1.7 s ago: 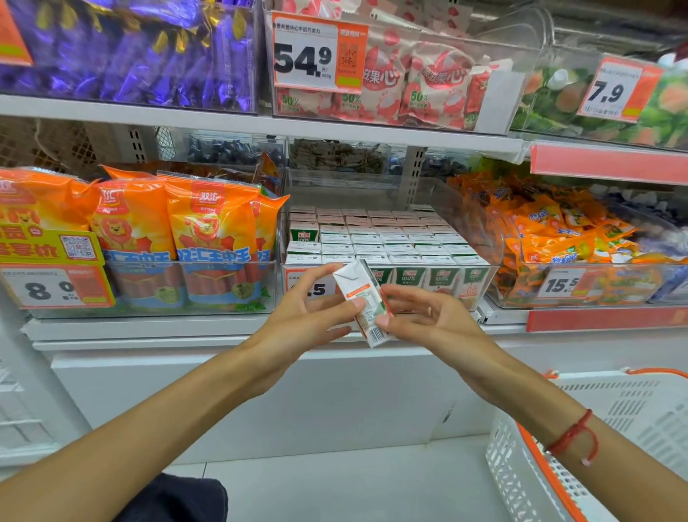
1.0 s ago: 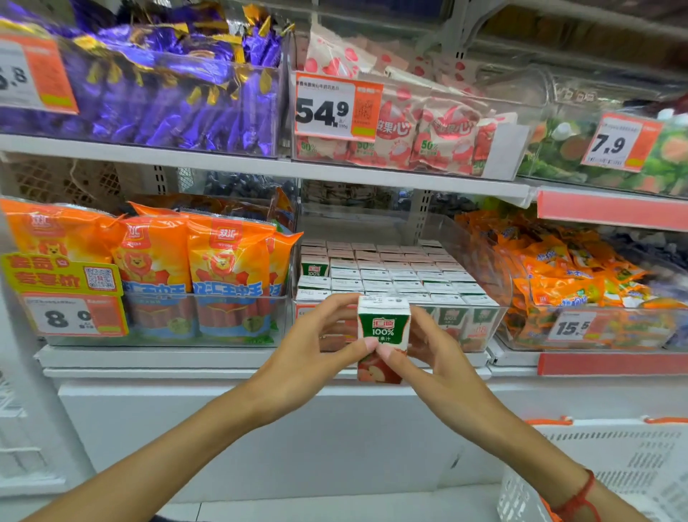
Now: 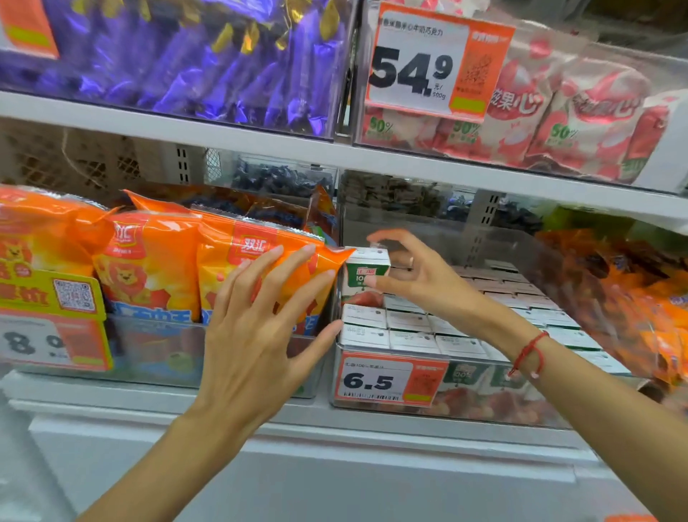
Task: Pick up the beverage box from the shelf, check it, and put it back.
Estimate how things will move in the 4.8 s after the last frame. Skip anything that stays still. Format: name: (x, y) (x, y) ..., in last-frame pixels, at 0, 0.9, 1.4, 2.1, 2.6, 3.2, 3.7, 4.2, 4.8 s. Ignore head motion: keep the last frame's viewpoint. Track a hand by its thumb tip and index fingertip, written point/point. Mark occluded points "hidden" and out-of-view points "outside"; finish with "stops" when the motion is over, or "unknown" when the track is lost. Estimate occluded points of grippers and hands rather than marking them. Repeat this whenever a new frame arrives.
green and white apple juice box: (365, 277) (365, 298) stops
green and white apple juice box: hidden (358, 280) (360, 277) (474, 424) (532, 520) (493, 507) (472, 482) (462, 475) (484, 496)
left hand: (334, 317)/(320, 268) (336, 314)/(328, 288) (336, 316)/(328, 290) (371, 344)/(371, 305) (530, 506)/(529, 480) (493, 474)/(475, 442) (470, 453)/(462, 434) (485, 448)/(476, 446) (510, 479)/(466, 423)
right hand: (365, 279)/(366, 242) (361, 282)/(358, 277) (355, 280)/(353, 267) (484, 358)/(474, 356) (551, 436)/(515, 418) (521, 451)/(482, 439) outside/(470, 470) outside/(480, 462) (509, 460)/(471, 412)

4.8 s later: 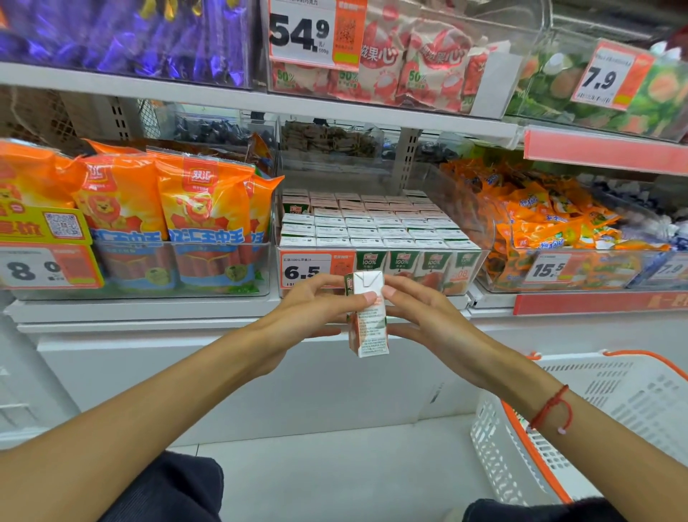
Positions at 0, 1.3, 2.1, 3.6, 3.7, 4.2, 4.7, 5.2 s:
green and white apple juice box: (367, 313) (362, 299) (366, 281) (370, 296) (371, 298) (365, 281) (366, 272) (348, 235)
left hand: (377, 297)/(362, 283) (353, 295)/(359, 285) (372, 314)/(368, 256) (355, 270)/(348, 309) (354, 271)/(348, 311) (364, 268)/(353, 249) (359, 263)/(342, 249) (338, 229)/(337, 201)
right hand: (379, 290)/(362, 273) (370, 307)/(372, 278) (389, 274)/(377, 294) (387, 277)/(371, 290) (386, 276)/(372, 294) (385, 299)/(372, 282) (353, 311)/(375, 254) (355, 247)/(354, 202)

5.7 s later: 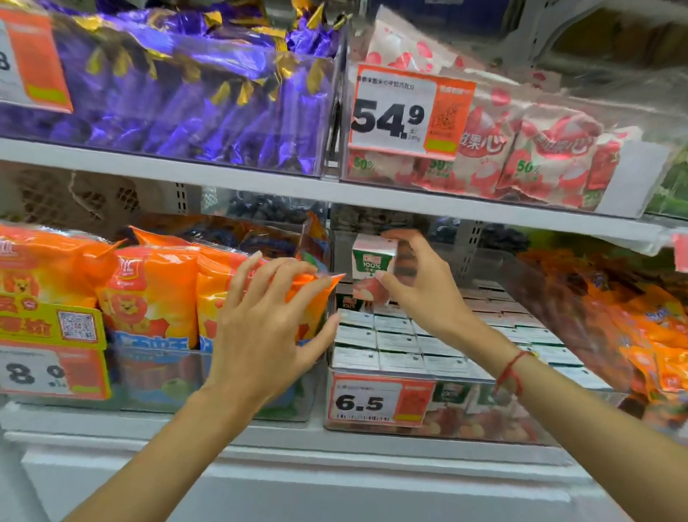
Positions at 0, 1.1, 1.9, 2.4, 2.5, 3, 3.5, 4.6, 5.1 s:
green and white apple juice box: (372, 268) (354, 304) stops
green and white apple juice box: (348, 298) (348, 298) (351, 289) (385, 276) (410, 315) outside outside (441, 487) (446, 478)
left hand: (336, 312)/(322, 277) (333, 307)/(321, 274) (331, 306)/(322, 273) (333, 310)/(324, 278) (336, 312)/(329, 278) (480, 438)/(523, 487) (480, 505)/(474, 465) (448, 446)/(443, 464) (472, 490)/(433, 401)
right hand: (375, 269)/(381, 237) (366, 304)/(353, 298) (345, 292)/(344, 281) (396, 268)/(397, 251) (419, 291)/(416, 279) (558, 456)/(504, 446) (528, 478)/(486, 452) outside/(454, 465) outside/(464, 480)

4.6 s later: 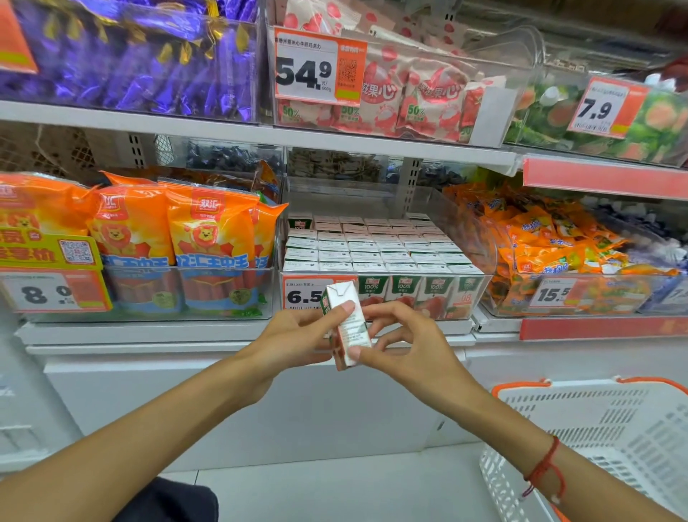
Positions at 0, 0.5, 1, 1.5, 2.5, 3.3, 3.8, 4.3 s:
green and white apple juice box: (347, 324) (349, 317) (358, 315) (371, 316) (357, 312) (349, 301) (346, 321) (337, 304)
left hand: (352, 301)/(355, 319) (362, 318)/(347, 280) (363, 345)/(362, 290) (375, 324)/(370, 273) (368, 304)/(365, 290) (366, 312)/(349, 269) (344, 293)/(345, 336) (347, 289)/(337, 269)
right hand: (347, 351)/(357, 312) (372, 343)/(362, 320) (378, 317)/(367, 332) (374, 345)/(371, 307) (338, 348)/(365, 317) (369, 319)/(362, 274) (364, 318)/(355, 308) (364, 334)/(349, 300)

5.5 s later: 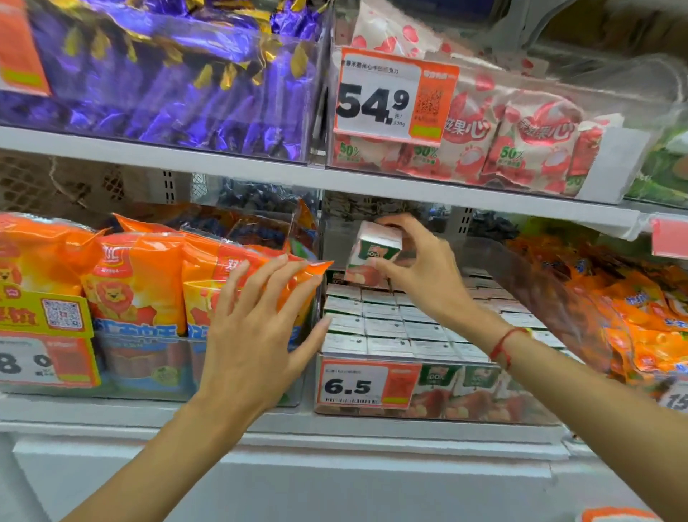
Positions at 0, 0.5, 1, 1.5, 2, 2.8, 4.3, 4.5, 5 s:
green and white apple juice box: (373, 255) (347, 260) (340, 278) stops
green and white apple juice box: hidden hidden hidden (343, 266) (361, 245) outside (454, 518) (437, 468) (437, 464)
left hand: (324, 317)/(308, 274) (320, 314)/(309, 276) (321, 314)/(309, 277) (318, 315)/(309, 276) (319, 316)/(310, 278) (469, 427)/(481, 447) (462, 478)/(451, 448) (444, 434)/(429, 423) (426, 416)/(419, 404)
right hand: (367, 259)/(377, 223) (347, 254)/(347, 235) (345, 275)/(336, 274) (335, 269)/(334, 261) (365, 237)/(366, 218) (505, 422)/(490, 419) (467, 461)/(467, 509) (453, 490)/(444, 459) (441, 510)/(447, 470)

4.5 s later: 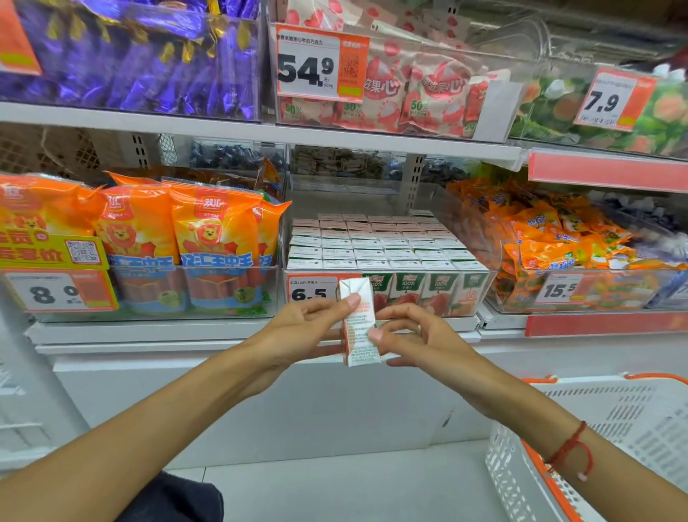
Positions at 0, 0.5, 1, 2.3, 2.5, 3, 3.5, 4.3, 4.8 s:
green and white apple juice box: (358, 321) (358, 319) (365, 318) (369, 303) (374, 308) (358, 296) (362, 305) (369, 326) (373, 310)
left hand: (361, 300)/(362, 306) (352, 294)/(353, 293) (357, 302)/(361, 296) (378, 336)/(374, 268) (381, 333)/(377, 271) (361, 299)/(365, 276) (354, 298)/(346, 266) (353, 300)/(347, 339) (361, 304)/(359, 270)
right hand: (367, 331)/(367, 322) (359, 341)/(368, 327) (367, 336)/(355, 327) (397, 298)/(375, 302) (399, 304)/(384, 307) (378, 357)/(379, 277) (368, 343)/(367, 294) (382, 306)/(381, 326) (383, 319)/(378, 300)

